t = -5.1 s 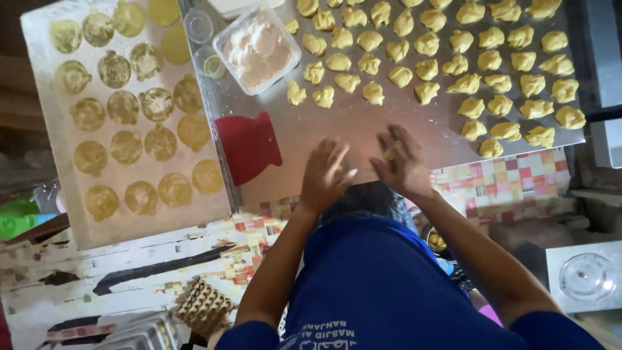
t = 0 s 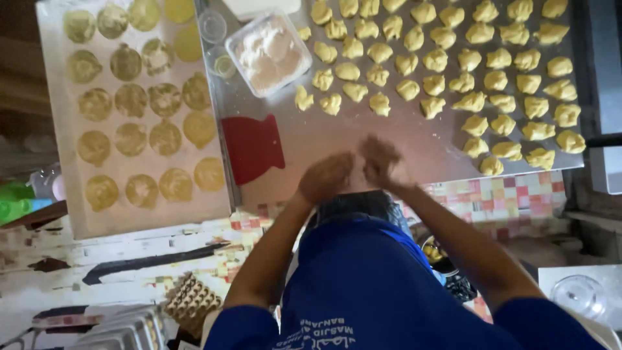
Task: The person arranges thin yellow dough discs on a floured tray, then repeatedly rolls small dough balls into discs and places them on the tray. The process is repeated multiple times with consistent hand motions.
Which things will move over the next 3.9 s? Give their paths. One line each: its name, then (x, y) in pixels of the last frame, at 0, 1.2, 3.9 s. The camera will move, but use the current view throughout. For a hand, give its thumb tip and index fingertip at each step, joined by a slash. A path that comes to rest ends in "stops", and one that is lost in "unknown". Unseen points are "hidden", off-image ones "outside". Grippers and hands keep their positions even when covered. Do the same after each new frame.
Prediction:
left hand: (349, 176)/(346, 164) (344, 179)/(339, 168) (345, 153)/(343, 147)
right hand: (367, 164)/(363, 147) (378, 173)/(371, 156) (376, 139)/(370, 124)

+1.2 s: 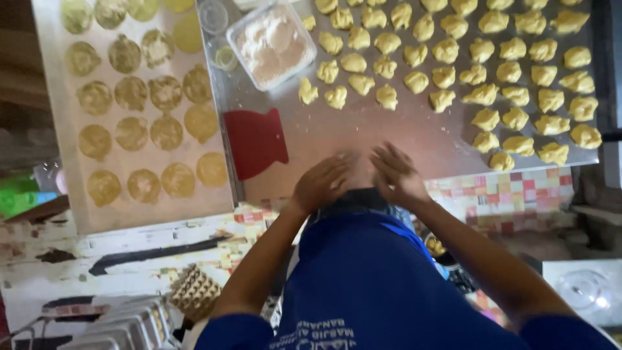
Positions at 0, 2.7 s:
left hand: (347, 177)/(342, 165) (348, 150)/(346, 144)
right hand: (382, 170)/(374, 153) (380, 136)/(374, 120)

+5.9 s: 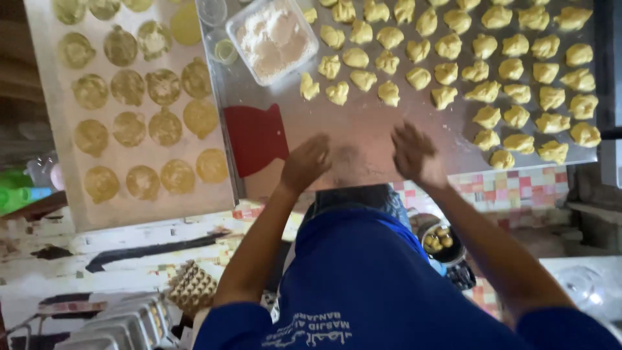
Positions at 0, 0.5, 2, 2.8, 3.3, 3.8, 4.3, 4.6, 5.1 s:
small yellow dough ball: hidden hidden (324, 172) (298, 114) (261, 86) (227, 60) (174, 20) outside outside
small yellow dough ball: hidden hidden (400, 170) (402, 139) (348, 56) hidden hidden hidden outside
left hand: (336, 155)/(334, 156) (354, 164)/(353, 158) (319, 186)/(323, 166) (293, 118)/(289, 105) (272, 46)/(269, 31) (225, 66)/(219, 51) (144, 2)/outside (153, 2)/outside (302, 11)/(304, 3)
right hand: (390, 153)/(387, 136) (375, 158)/(369, 146) (416, 183)/(417, 171) (415, 141)/(403, 132) (349, 60)/(354, 42) (295, 49)/(293, 47) outside (197, 13)/outside outside

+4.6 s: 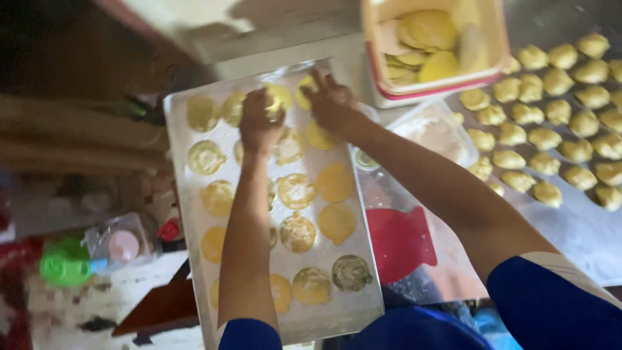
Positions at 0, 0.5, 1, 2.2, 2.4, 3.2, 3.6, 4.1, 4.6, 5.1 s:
small yellow dough piece: (563, 56) (563, 56) (540, 70) outside (590, 260) hidden hidden hidden hidden hidden
small yellow dough piece: (593, 46) (593, 46) (547, 63) outside outside hidden hidden hidden hidden hidden
left hand: (280, 105)/(267, 92) (517, 145)/(516, 135) (524, 74)/(528, 60) outside (555, 248)/(554, 228) (529, 278)/(523, 267) (499, 254)/(499, 244) (505, 274)/(497, 264) (480, 265)/(477, 250) (509, 275)/(512, 260)
right hand: (315, 109)/(306, 92) (566, 80)/(569, 62) (548, 63)/(549, 54) outside outside (540, 263)/(541, 248) (551, 241)/(546, 230) (538, 262)/(536, 244) (544, 254)/(541, 237) (510, 259)/(513, 245)

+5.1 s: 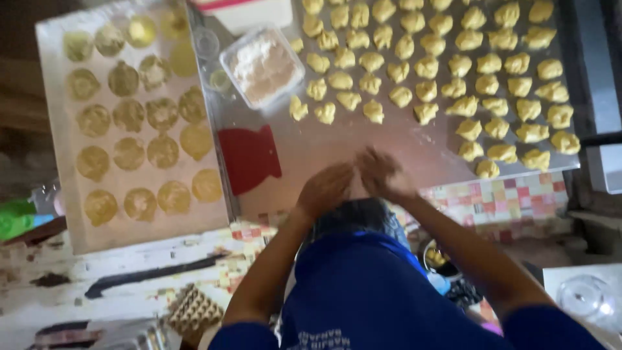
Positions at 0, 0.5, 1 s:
left hand: (353, 188)/(353, 174) (316, 174)/(314, 161) (350, 173)/(348, 161)
right hand: (362, 177)/(359, 162) (419, 155)/(401, 143) (362, 157)/(356, 144)

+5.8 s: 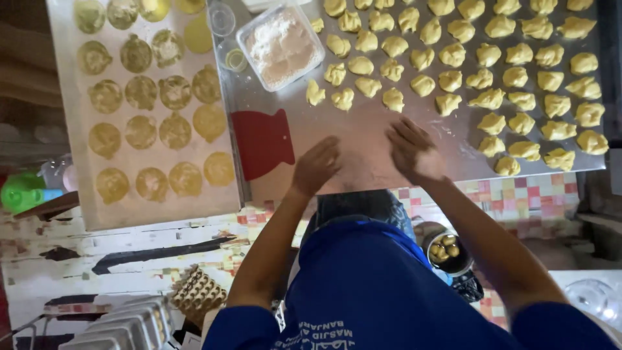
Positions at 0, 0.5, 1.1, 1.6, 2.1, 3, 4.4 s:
small yellow dough piece: hidden hidden hidden hidden hidden (327, 172) (144, 67)
small yellow dough piece: hidden hidden hidden hidden hidden (400, 167) (262, 52)
left hand: (343, 160)/(340, 152) (354, 173)/(350, 165) (349, 176)/(343, 165) (339, 163)/(337, 152) (351, 178)/(350, 166) (324, 181)/(323, 166) (149, 69)/(143, 65)
right hand: (397, 141)/(388, 132) (370, 166)/(365, 150) (381, 168)/(375, 153) (390, 151)/(379, 139) (372, 172)/(371, 156) (411, 180)/(413, 170) (265, 54)/(264, 46)

